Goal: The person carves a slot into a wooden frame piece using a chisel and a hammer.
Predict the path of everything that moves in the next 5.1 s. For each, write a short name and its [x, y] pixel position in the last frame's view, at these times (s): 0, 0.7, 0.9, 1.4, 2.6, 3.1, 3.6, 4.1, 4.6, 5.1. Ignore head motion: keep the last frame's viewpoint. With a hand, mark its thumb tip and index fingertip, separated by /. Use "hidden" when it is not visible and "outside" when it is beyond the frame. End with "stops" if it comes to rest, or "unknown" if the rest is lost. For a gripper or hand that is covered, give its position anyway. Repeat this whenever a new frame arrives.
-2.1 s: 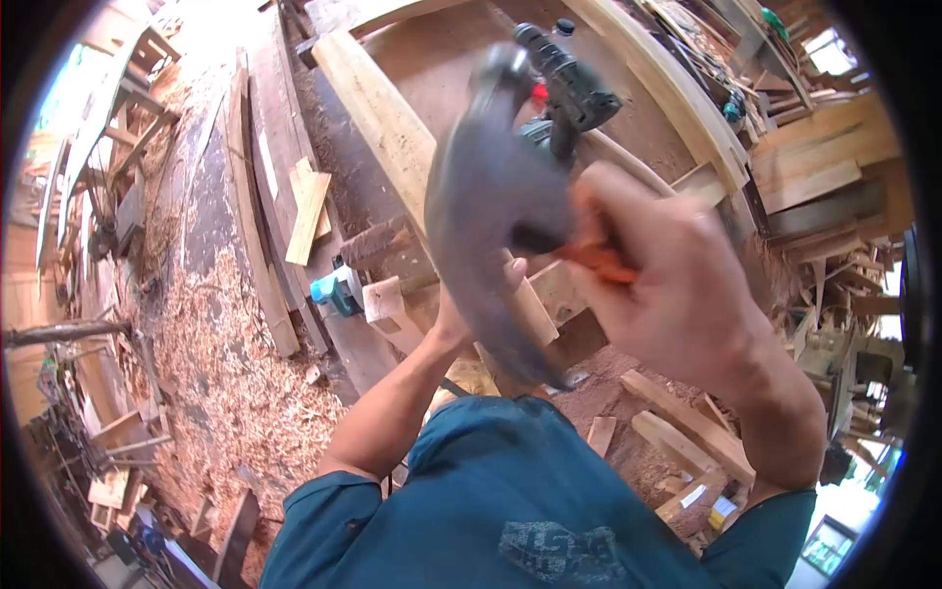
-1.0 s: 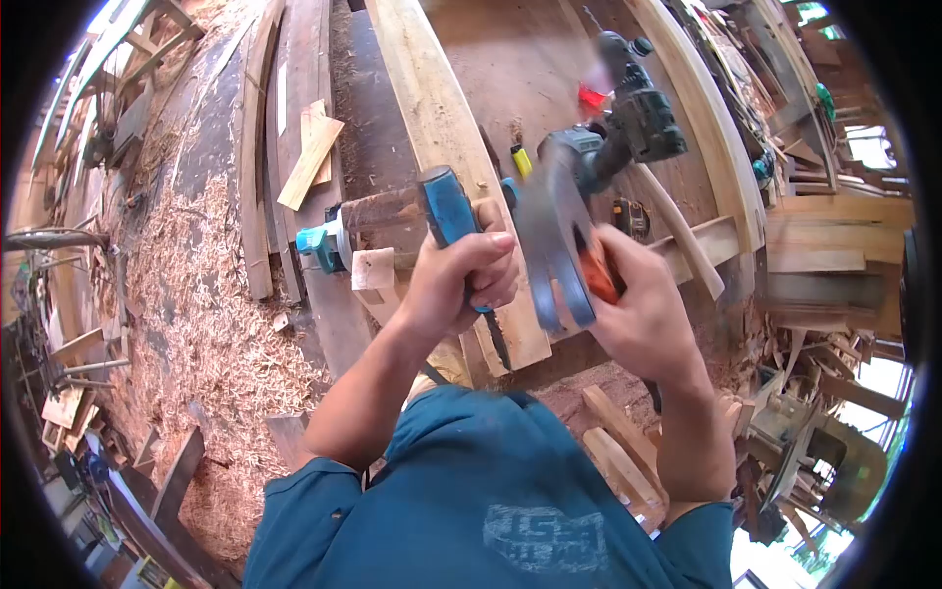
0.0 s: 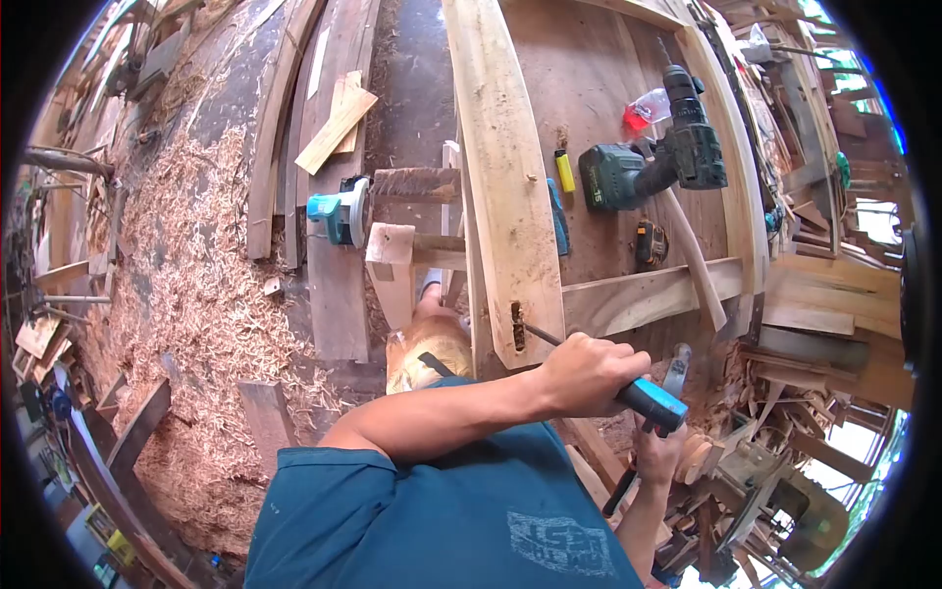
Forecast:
claw hammer with orange and black handle: [658, 427] [682, 431] [681, 436] [670, 419] [704, 273] [631, 251] [670, 197] [540, 190] [533, 145] [666, 430]
chisel with blue and black handle: [626, 387] [625, 377] [621, 368] [601, 362] [554, 250] [528, 248] [533, 265] [522, 236] [512, 209] [522, 336]
left hand: [641, 386]/[622, 376] [621, 382]/[622, 368] [619, 378]/[619, 362] [626, 365]/[602, 358] [594, 269]/[566, 274] [584, 263]/[576, 253] [568, 279]/[566, 271] [558, 237]/[550, 202] [541, 206]/[524, 183] [535, 357]/[540, 331]
right hand: [643, 413]/[643, 408] [665, 425]/[676, 421] [665, 425]/[674, 426] [677, 417]/[694, 415] [684, 295]/[706, 288] [634, 254]/[653, 244] [642, 232]/[656, 214] [529, 207]/[539, 186] [515, 168]/[524, 158] [641, 432]/[651, 427]

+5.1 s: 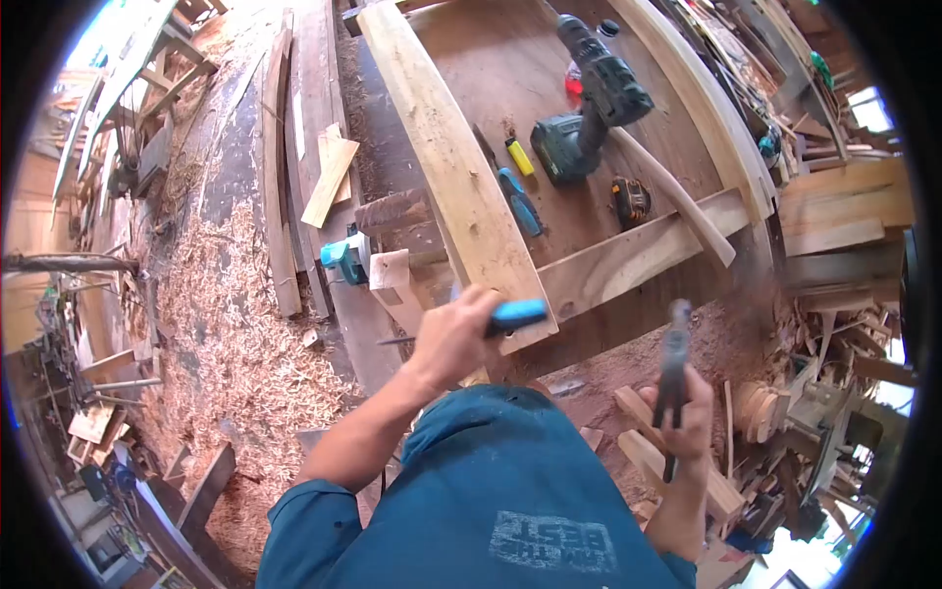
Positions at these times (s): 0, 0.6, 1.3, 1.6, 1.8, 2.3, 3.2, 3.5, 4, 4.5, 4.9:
claw hammer with orange and black handle: [673, 383] [609, 351] [604, 343] [599, 346] [598, 349] [593, 354] [584, 352] [562, 390] [519, 351] [540, 363] [547, 370]
chisel with blue and black handle: [493, 318] [479, 310] [473, 387] [456, 352] [458, 345] [468, 349] [413, 269] [380, 137] [390, 125] [377, 106] [444, 173]
left hand: [513, 336]/[509, 309] [497, 327]/[492, 311] [474, 367]/[510, 333] [463, 344]/[500, 306] [459, 344]/[494, 308] [461, 335]/[496, 305] [456, 280]/[472, 261] [432, 153]/[416, 129] [430, 115]/[417, 99] [434, 102]/[421, 102] [490, 209]/[493, 195]
right hand: [644, 390]/[657, 383] [602, 359]/[609, 344] [600, 354]/[609, 336] [596, 356]/[608, 336] [591, 358]/[604, 339] [586, 359]/[602, 337] [580, 360]/[606, 338] [552, 385]/[556, 383] [500, 343]/[507, 339] [528, 354]/[534, 352] [547, 384]/[562, 379]

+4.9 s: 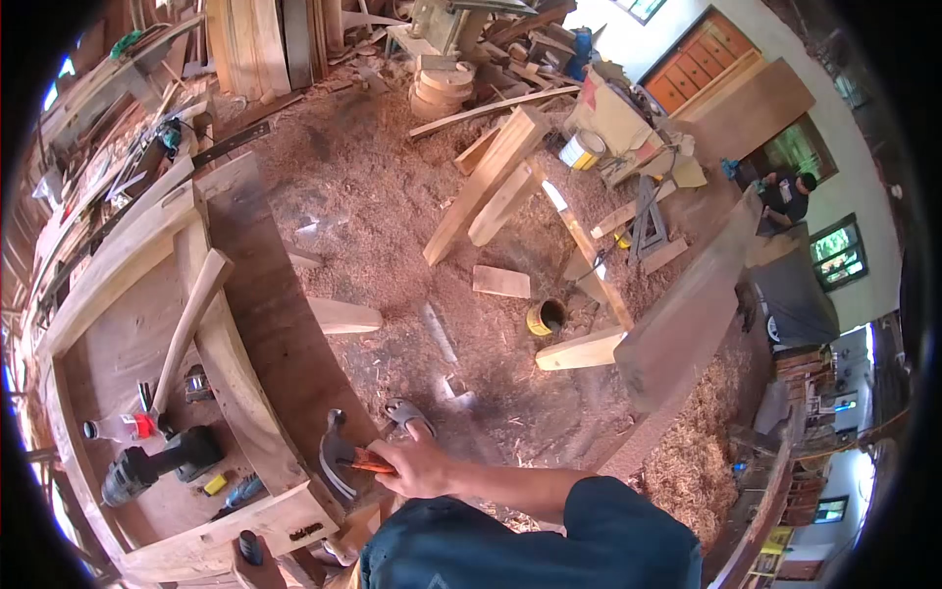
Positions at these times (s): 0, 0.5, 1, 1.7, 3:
claw hammer with orange and black handle: [371, 465] [291, 360] [186, 321] [179, 331] [108, 380]
chisel with blue and black handle: [252, 551] [282, 538] [285, 535] [280, 518] [178, 483]
long wooden-handled hammer: [184, 331] [184, 331] [184, 331] [173, 374] [93, 420]
left hand: [260, 539]/[249, 535] [298, 524]/[249, 513] [295, 533]/[247, 523] [280, 534]/[252, 529] unknown
right hand: [378, 478]/[373, 458] [292, 367]/[287, 353] [193, 324]/[185, 313] [201, 336]/[181, 321] [114, 367]/[97, 352]

